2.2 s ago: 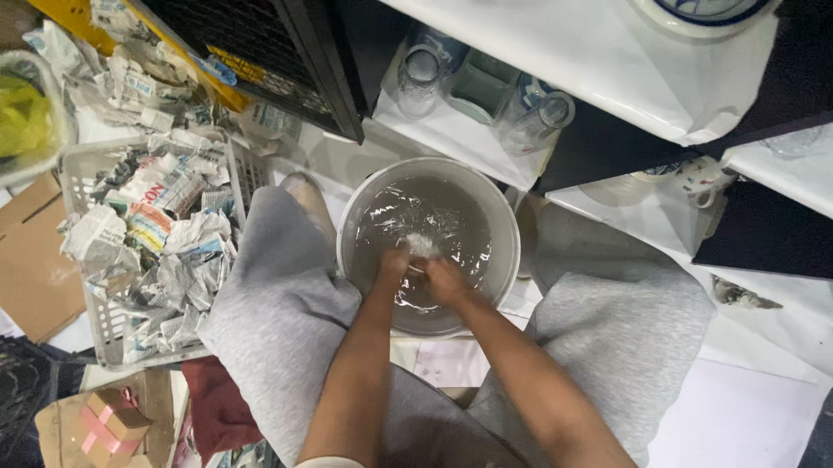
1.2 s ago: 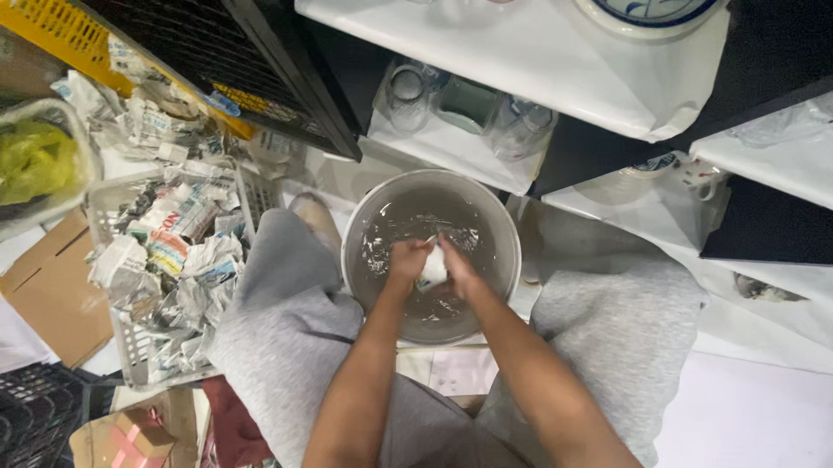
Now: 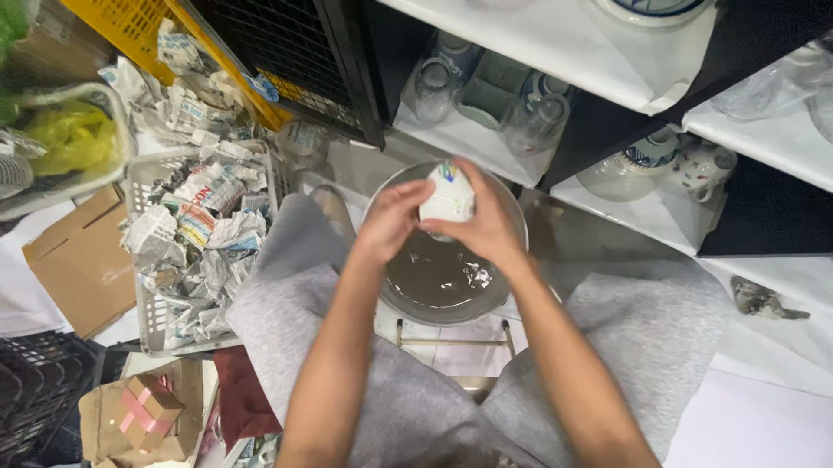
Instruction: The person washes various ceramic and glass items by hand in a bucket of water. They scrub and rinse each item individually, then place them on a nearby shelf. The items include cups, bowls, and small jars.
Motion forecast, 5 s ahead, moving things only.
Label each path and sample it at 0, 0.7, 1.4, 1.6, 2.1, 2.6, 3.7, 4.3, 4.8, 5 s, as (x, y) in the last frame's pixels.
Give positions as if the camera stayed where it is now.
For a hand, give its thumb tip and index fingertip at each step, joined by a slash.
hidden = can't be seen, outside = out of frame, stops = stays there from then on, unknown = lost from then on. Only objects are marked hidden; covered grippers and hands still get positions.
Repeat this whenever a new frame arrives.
white ceramic bowl with colorful motif: (448, 198) (459, 196) (446, 232) (462, 188) (453, 258) (459, 206) outside hidden hidden hidden
left hand: (425, 197)/(433, 192) (441, 194)/(448, 175) (436, 223)/(440, 228) (440, 192)/(447, 192) (448, 239)/(445, 253) (441, 204)/(439, 215) (430, 250)/(421, 245) (460, 273)/(444, 265) stops
right hand: (428, 232)/(459, 166) (439, 228)/(474, 151) (432, 251)/(458, 204) (438, 220)/(484, 148) (433, 269)/(458, 228) (436, 230)/(481, 176) (790, 287)/outside (779, 237)/(813, 229) (793, 229)/(820, 221) (803, 238)/outside

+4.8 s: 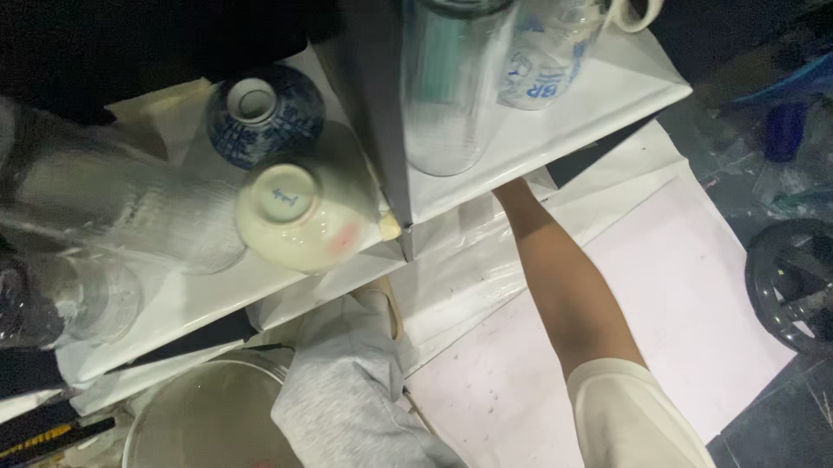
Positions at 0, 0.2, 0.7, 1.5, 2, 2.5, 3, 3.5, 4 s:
small white ceramic lid with dark pattern: hidden hidden (482, 266) (215, 456) (259, 454) (274, 453) (273, 455) (274, 467) (258, 451)
left hand: (281, 440)/(272, 440) (282, 441)/(273, 440) (281, 467)/(276, 457) outside/(219, 461) outside/(260, 456) outside/(272, 462) (264, 456)/(275, 456) (261, 449)/(274, 459) (261, 456)/(259, 449)
right hand: (466, 157)/(475, 136) (472, 162)/(483, 137) (526, 268)/(469, 233) outside/(201, 441) (270, 455)/(262, 436) (281, 454)/(275, 437) (266, 454)/(281, 440) outside/(269, 466) outside/(260, 453)

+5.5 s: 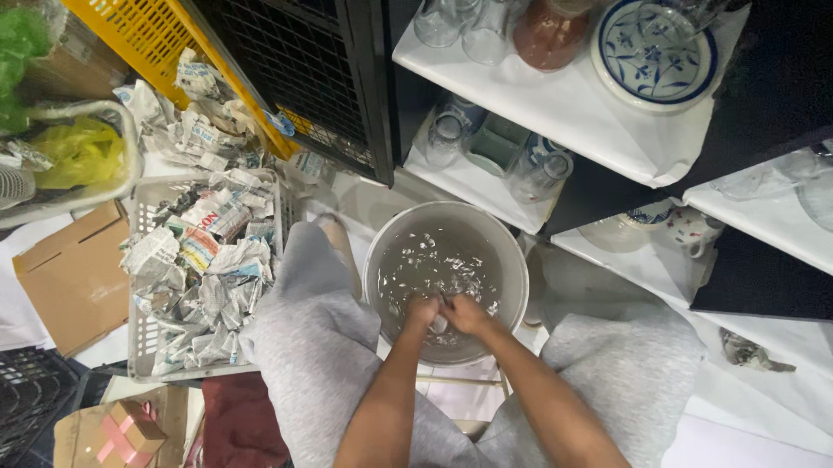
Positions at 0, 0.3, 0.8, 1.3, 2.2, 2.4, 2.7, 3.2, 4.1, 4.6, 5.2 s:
small white ceramic lid with dark pattern: (440, 316) (436, 296) (439, 257) (444, 309) (543, 245) (496, 236) (459, 292) (485, 275) (477, 308) (570, 274) (672, 270)
left hand: (434, 286)/(433, 294) (435, 283)/(436, 288) (426, 261)/(428, 259) (434, 294)/(442, 294) (505, 278)/(499, 245) (464, 265)/(463, 240) (446, 283)/(446, 273) (473, 296)/(478, 278) (474, 326)/(469, 292) (567, 318)/(571, 280) (628, 310)/(642, 287)
right hand: (435, 306)/(444, 308) (439, 300)/(440, 298) (444, 273)/(451, 270) (454, 308)/(456, 307) (544, 271)/(551, 264) (506, 271)/(506, 261) (465, 302)/(471, 294) (492, 298)/(489, 288) (483, 317)/(487, 320) (573, 286)/(562, 284) (667, 284)/(658, 278)

